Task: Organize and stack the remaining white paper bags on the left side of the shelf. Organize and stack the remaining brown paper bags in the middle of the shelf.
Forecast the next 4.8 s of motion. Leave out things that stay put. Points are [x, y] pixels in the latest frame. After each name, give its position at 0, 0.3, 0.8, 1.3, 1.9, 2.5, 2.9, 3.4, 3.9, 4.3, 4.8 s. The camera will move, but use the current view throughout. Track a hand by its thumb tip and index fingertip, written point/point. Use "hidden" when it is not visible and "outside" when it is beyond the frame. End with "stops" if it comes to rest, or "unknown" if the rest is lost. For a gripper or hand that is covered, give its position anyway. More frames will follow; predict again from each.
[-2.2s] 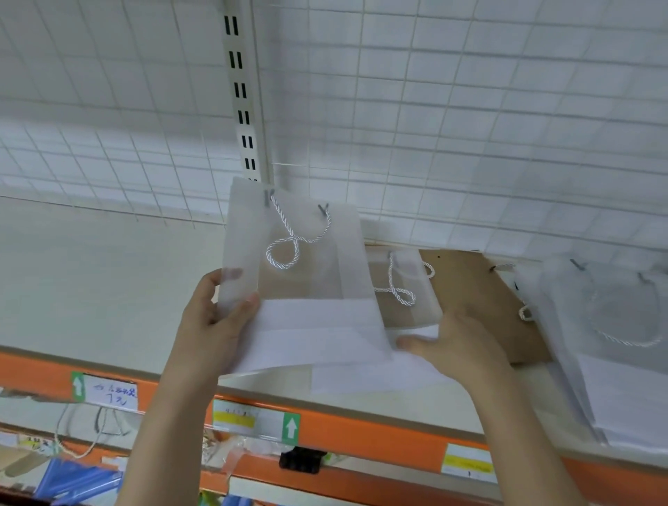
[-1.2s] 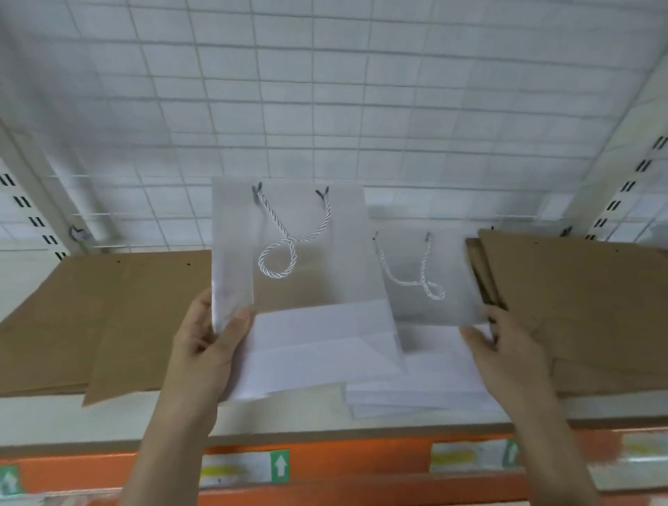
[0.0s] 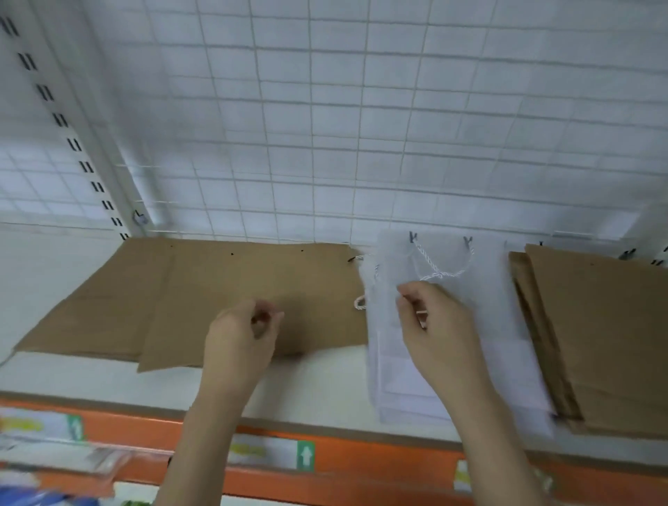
plain brown paper bag: [261, 297] [261, 297] [252, 307] [155, 306] [163, 304] [223, 277] [343, 297] [415, 315] [501, 303] [540, 320] [547, 322]
plain brown paper bag: hidden hidden hidden [255, 296] [247, 287] [289, 255] [527, 305] outside outside outside outside
left hand: [278, 314]/[274, 313] [172, 304]/[129, 321] [189, 314]/[132, 307] [39, 316]/outside [15, 289]/[3, 276] [57, 273]/[39, 258] [207, 305]/[198, 283] [325, 318]/[309, 293] [469, 288]/[460, 266] [580, 304]/[557, 281] [626, 308]/[588, 287]
right hand: [403, 298]/[394, 288] [301, 293]/[297, 286] [312, 313]/[308, 307] [277, 294]/[280, 288] [233, 296]/[274, 295] [279, 264]/[304, 220] [511, 320]/[555, 265] [651, 358]/outside outside outside outside

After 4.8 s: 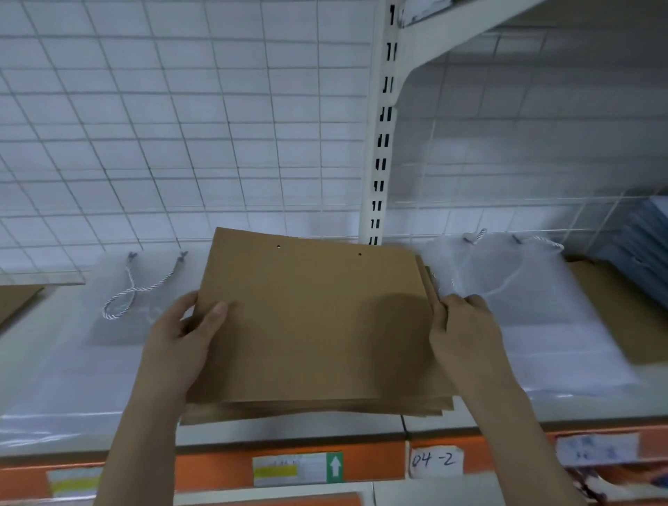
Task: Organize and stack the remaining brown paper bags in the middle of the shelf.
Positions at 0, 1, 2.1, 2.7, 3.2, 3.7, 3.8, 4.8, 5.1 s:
plain brown paper bag: [318, 321] [389, 285] stops
brown paper bag with cord handle: [15, 300] [15, 300] [15, 300] [106, 340] [47, 351] [97, 314] [118, 300] [235, 270] [287, 261]
brown paper bag with cord handle: hidden hidden hidden outside outside outside outside [116, 280] [250, 259]
left hand: [226, 304]/[218, 289] outside outside outside outside outside outside outside outside
right hand: [441, 303]/[440, 314] [158, 340]/[170, 328] outside outside outside outside outside [117, 323]/[103, 292] [243, 301]/[249, 270]

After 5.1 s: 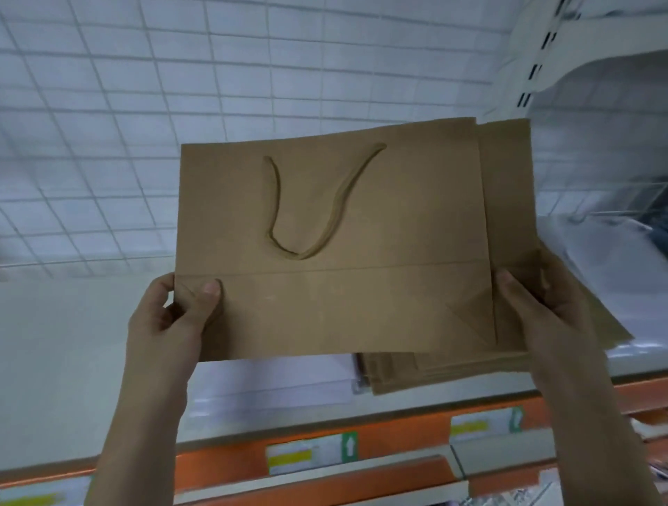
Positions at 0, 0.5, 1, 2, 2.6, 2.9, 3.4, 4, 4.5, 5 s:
brown paper bag with cord handle: [334, 245] [475, 276] [455, 301] [453, 300] [440, 290] [443, 291] [452, 289] [450, 292] [453, 294] [453, 288]
brown paper bag with cord handle: [511, 230] [621, 262] [561, 276] hidden hidden hidden hidden hidden hidden hidden
stack of brown paper bags: [459, 367] [459, 367] [459, 367] [452, 310] [442, 300] [444, 300] [450, 296] stops
left hand: [213, 281]/[207, 272] [406, 294]/[397, 291] [393, 315]/[354, 301] [434, 393]/[392, 291] [433, 388]/[373, 294] [437, 390]/[374, 290] [437, 378]/[357, 311] [409, 376]/[367, 363] [413, 381]/[382, 379] [405, 365]/[375, 371]
right hand: [502, 269]/[505, 240] [621, 280]/[612, 260] [578, 302]/[570, 306] [560, 387]/[576, 285] [556, 375]/[552, 331] [553, 375]/[550, 330] [558, 369]/[561, 337] [556, 360]/[566, 340] [556, 360]/[560, 337] [560, 351]/[580, 347]

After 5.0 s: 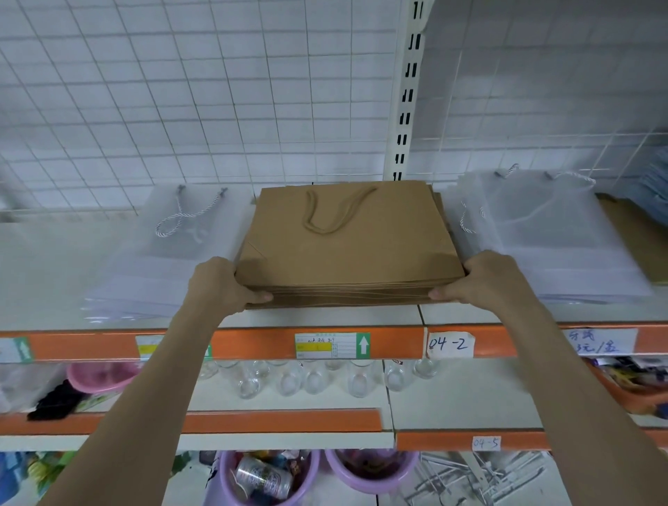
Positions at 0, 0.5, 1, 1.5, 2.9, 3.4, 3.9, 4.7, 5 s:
brown paper bag with cord handle: [348, 235] [347, 241] [348, 238] [352, 233] [348, 233] [346, 232] [349, 239] [354, 248] [352, 246]
left hand: [273, 294]/[243, 295] [275, 311]/[239, 305] [281, 310]/[255, 294] [283, 313]/[258, 268] [275, 310]/[262, 267] [288, 271]/[276, 269] [275, 201]/[260, 217] [289, 194]/[270, 209] [281, 192]/[264, 208]
right hand: [428, 294]/[456, 293] [433, 312]/[443, 283] [434, 301]/[439, 273] [432, 308]/[434, 273] [429, 305]/[441, 267] [440, 278]/[427, 252] [417, 198]/[434, 216] [405, 192]/[418, 212] [392, 186]/[416, 215]

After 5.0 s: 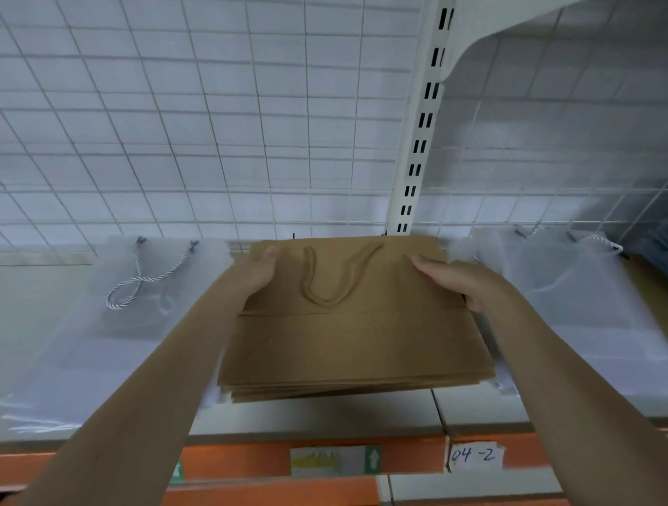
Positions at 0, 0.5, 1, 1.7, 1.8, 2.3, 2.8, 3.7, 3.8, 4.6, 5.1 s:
left hand: [272, 246]/[251, 259] [265, 249]/[241, 269] [269, 418]/[232, 346] [256, 404]/[241, 352] [255, 400]/[243, 345] [259, 395]/[242, 344] [258, 398]/[239, 348] [254, 414]/[235, 394] [259, 412]/[239, 375] [267, 387]/[248, 308] [227, 399]/[244, 311]
right hand: [402, 249]/[423, 270] [420, 252]/[443, 271] [441, 413]/[457, 364] [469, 388]/[474, 370] [470, 391]/[472, 369] [450, 381]/[482, 300] [461, 377]/[484, 326] [476, 386]/[480, 368] [481, 383]/[481, 355] [386, 374]/[389, 327] [310, 378]/[312, 319]

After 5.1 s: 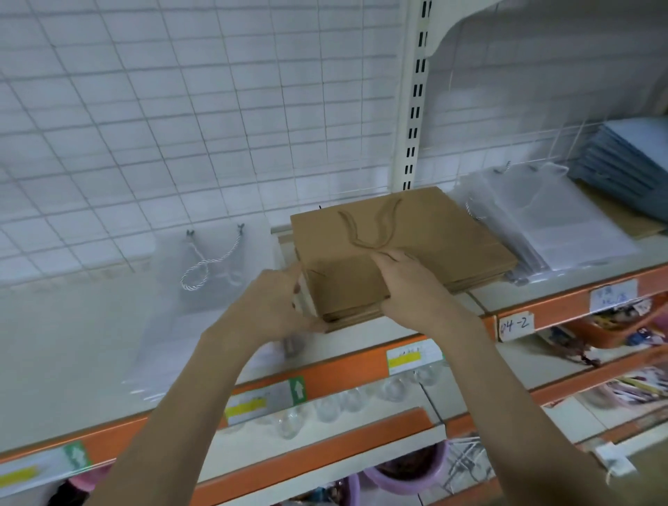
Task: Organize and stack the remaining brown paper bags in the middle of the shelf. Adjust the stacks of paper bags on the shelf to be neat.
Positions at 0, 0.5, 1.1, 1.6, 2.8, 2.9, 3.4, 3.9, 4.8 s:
translucent white bag with rope handle: [204, 297] [213, 298] [222, 295] [223, 295] [191, 292] [188, 292] [193, 289] [190, 292] [280, 275]
stack of translucent white bags: [201, 308] [218, 310] [226, 306] [227, 306] [195, 300] [192, 299] [196, 297] [193, 299] [281, 284]
left hand: [327, 324]/[315, 260] [173, 292]/[153, 272] [190, 294]/[173, 312] [182, 263]/[175, 287] [166, 362]/[139, 371] [163, 360]/[131, 371] [172, 358]/[157, 360] [167, 363]/[155, 357] [448, 296]/[417, 292]
right hand: [385, 296]/[370, 255] [243, 281]/[266, 283] [241, 280]/[264, 286] [231, 263]/[259, 266] [274, 354]/[282, 337] [275, 350]/[285, 337] [281, 345]/[286, 335] [290, 338]/[284, 332] [479, 278]/[468, 264]

